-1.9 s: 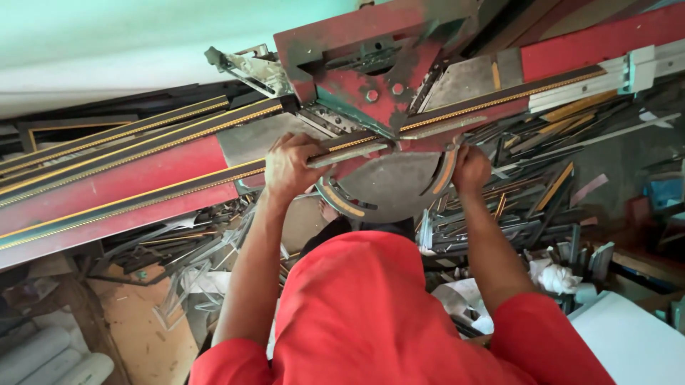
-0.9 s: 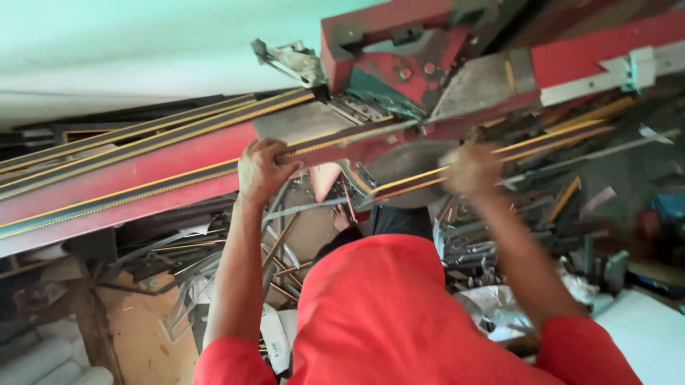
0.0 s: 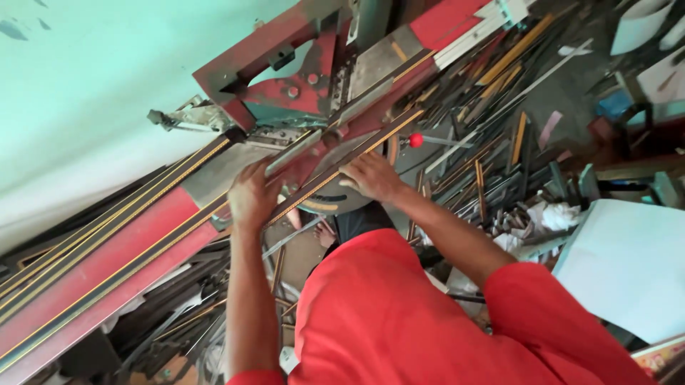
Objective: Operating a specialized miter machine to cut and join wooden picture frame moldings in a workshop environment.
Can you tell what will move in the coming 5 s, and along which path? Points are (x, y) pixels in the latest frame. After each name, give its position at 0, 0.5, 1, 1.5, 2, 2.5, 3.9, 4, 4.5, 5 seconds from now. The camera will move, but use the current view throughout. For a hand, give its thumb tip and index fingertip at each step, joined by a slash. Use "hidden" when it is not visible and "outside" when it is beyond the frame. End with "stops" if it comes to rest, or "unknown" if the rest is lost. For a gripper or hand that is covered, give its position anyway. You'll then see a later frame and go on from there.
long black and gold molding strip: (214, 207) (237, 185) (245, 176) (262, 166) (247, 173) (200, 200) (153, 236) (157, 230) (204, 206) (257, 177)
left hand: (281, 180)/(269, 165) (284, 173)/(268, 162) (280, 169)/(267, 158) (283, 168)/(280, 153) (283, 167)/(282, 154) (283, 166)/(280, 154) (241, 193)/(230, 185) (232, 199)/(221, 191) (290, 169)/(281, 147) (289, 172)/(281, 159)
right hand: (345, 184)/(347, 170) (386, 164)/(394, 136) (410, 131)/(414, 124) (406, 152)/(412, 155) (400, 133)/(411, 142) (408, 125)/(414, 130) (312, 177)/(310, 158) (310, 179)/(312, 157) (347, 173)/(353, 144) (357, 170)/(363, 140)

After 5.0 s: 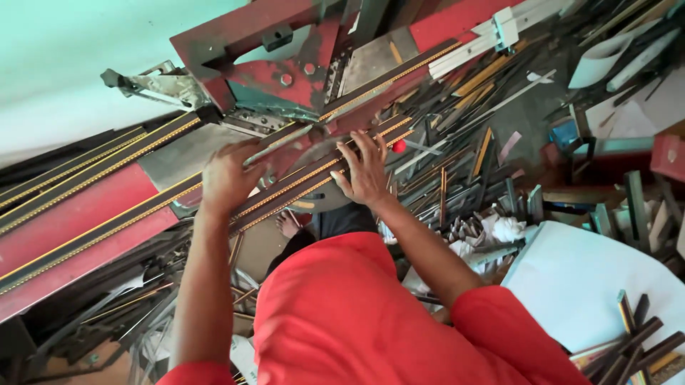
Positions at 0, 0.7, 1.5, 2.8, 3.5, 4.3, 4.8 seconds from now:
long black and gold molding strip: (227, 169) (182, 190) (219, 168) (157, 203) (129, 210) (173, 186) (245, 153)
bunch of short black and gold molding pieces: (321, 174) (321, 171) (321, 171) (321, 171) (312, 171) (331, 160) (332, 163)
metal lever with red ball knob: (399, 145) (390, 152) (392, 176) (399, 142) stops
right hand: (332, 173)/(341, 144) (397, 150)/(398, 146) (383, 157)/(384, 171) (409, 50)/(413, 42) (302, 161)/(314, 157) (321, 175)/(330, 157) (327, 176)/(335, 153)

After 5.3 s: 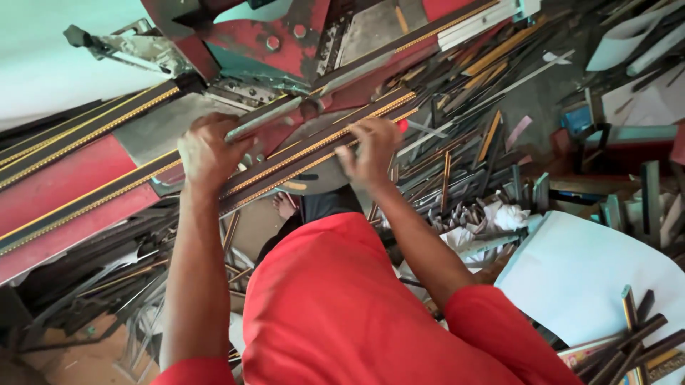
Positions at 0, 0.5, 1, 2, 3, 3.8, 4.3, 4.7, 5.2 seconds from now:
long black and gold molding strip: (236, 130) (214, 147) (210, 160) (141, 187) (99, 202) (225, 139) (307, 106) (307, 110) (302, 115)
bunch of short black and gold molding pieces: (321, 150) (321, 157) (321, 157) (321, 157) (323, 160) (313, 160) (331, 160) stops
metal lever with red ball knob: (401, 125) (410, 153) (407, 163) (414, 137) (409, 136) (409, 136) (409, 136) (409, 136) (404, 172)
left hand: (252, 140)/(239, 126) (259, 142)/(254, 127) (259, 147)/(251, 136) (257, 149)/(250, 139) (258, 149)/(251, 132) (227, 160)/(208, 141) (241, 156)/(230, 141) (255, 152)/(249, 141) (256, 154)/(254, 141)
right hand: (344, 145)/(359, 126) (400, 133)/(401, 149) (395, 137)/(398, 152) (398, 118)/(404, 110) (321, 152)/(332, 147) (308, 163)/(320, 131) (325, 154)/(341, 126) (433, 133)/(434, 130) (399, 150)/(398, 161)

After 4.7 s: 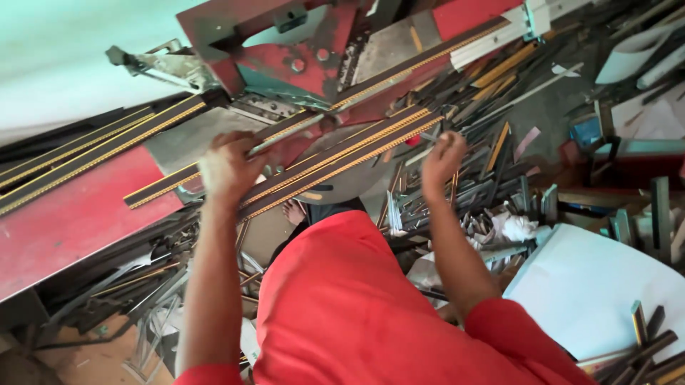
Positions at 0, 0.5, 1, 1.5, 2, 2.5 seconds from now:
long black and gold molding strip: (316, 112) (311, 117) (303, 118) (223, 159) (224, 161) (216, 158)
short black and gold molding piece: hidden hidden hidden (433, 65) (433, 65) (439, 52)
metal lever with red ball knob: (413, 140) (410, 174) (417, 161) (419, 155) (415, 147) (415, 147)
right hand: (438, 135)/(440, 133) (404, 152)/(404, 163) (408, 140)/(408, 159) (406, 138)/(409, 143) (479, 91)/(476, 83) (433, 41)/(435, 47)

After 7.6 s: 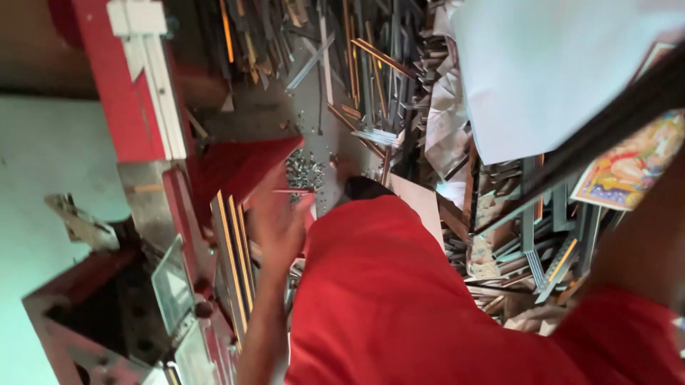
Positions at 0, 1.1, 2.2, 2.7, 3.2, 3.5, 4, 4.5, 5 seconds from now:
bunch of short black and gold molding pieces: (233, 267) (230, 240) (232, 319) (358, 360) hidden hidden hidden hidden hidden
short black and gold molding piece: (589, 144) (304, 88) hidden hidden hidden hidden hidden hidden hidden
metal lever with red ball knob: hidden (213, 196) (213, 196) (213, 196) (213, 196) (213, 196) (212, 161) (208, 159) (188, 164)
left hand: (310, 202)/(281, 172) (266, 228)/(232, 223) (265, 307)/(249, 314) (353, 345)/(356, 353) (279, 363)/(271, 375) (161, 357)/(129, 378) (131, 344)/(106, 352) (135, 358)/(127, 356) (138, 312)/(124, 309)
right hand: (640, 80)/(664, 57) (325, 105)/(309, 70) unknown

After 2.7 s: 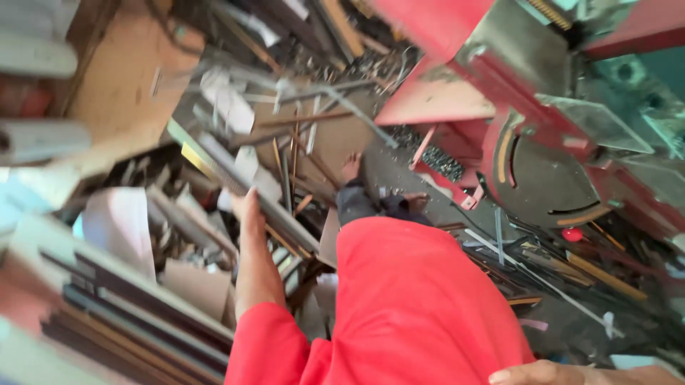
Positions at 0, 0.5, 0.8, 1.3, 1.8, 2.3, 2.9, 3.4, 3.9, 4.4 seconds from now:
metal lever with red ball knob: (572, 234) (572, 234) (572, 234) (596, 249) (600, 246) (619, 244) (624, 249) (619, 246) (615, 247) (632, 266)
left hand: (257, 184)/(237, 177) (316, 131)/(303, 112) (469, 48)/outside (503, 5)/outside (517, 43)/(525, 33) (573, 119)/(592, 110) (581, 121)/(604, 115) (586, 117)/(607, 113) (586, 124)/(604, 115) (569, 129)/(594, 103)

